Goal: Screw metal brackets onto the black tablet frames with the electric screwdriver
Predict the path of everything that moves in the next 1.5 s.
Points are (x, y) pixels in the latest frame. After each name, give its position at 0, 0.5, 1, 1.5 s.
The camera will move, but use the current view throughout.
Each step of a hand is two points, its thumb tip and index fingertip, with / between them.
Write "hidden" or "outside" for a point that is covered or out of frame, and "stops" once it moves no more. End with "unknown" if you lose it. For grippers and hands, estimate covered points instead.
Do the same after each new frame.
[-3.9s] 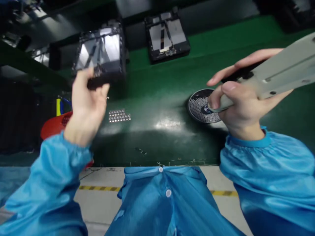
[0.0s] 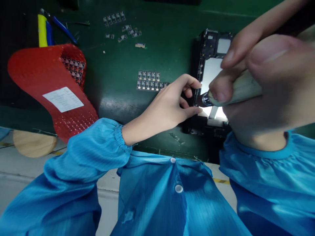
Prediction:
black tablet frame: (219, 82) (221, 85) (231, 84) (229, 82)
left hand: (197, 109)/(199, 95) (203, 109)/(198, 90) (201, 108)/(197, 86) (204, 107)/(196, 92)

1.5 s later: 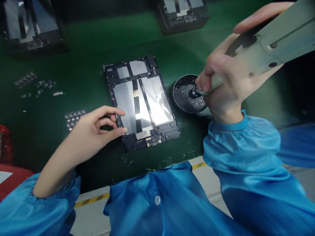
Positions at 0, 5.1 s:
black tablet frame: (140, 102) (250, 49)
left hand: (128, 130)/(123, 116) (235, 61)/(210, 65)

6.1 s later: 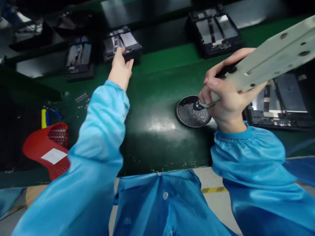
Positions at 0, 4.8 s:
grey electric screwdriver: (266, 62) (245, 92)
black tablet frame: (122, 43) (151, 108)
left hand: (130, 45)/(137, 46) (139, 128)/(132, 118)
right hand: (207, 81)/(222, 64) (204, 96)/(221, 76)

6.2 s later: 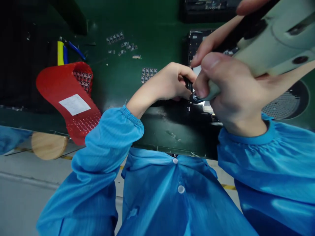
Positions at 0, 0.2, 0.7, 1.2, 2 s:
grey electric screwdriver: (266, 49) (253, 59) (252, 58) hidden hidden
black tablet frame: (209, 75) (207, 74) (209, 74) (217, 76) (269, 27)
left hand: (187, 96)/(190, 91) (184, 97)/(195, 92) (184, 96)/(194, 87) (195, 105)/(203, 94) (222, 72)/(235, 39)
right hand: (208, 11)/(238, 7) (215, 16)/(224, 15) (203, 65)/(217, 36) unknown

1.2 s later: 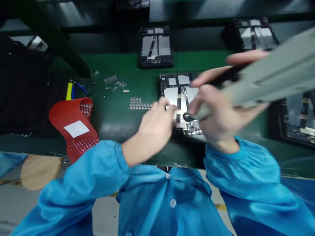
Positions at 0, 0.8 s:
grey electric screwdriver: (261, 79) (307, 88)
black tablet frame: (181, 104) (207, 74)
left hand: (171, 124)/(176, 115) (189, 98)/(192, 79)
right hand: (218, 86)/(249, 60) (282, 77)/outside

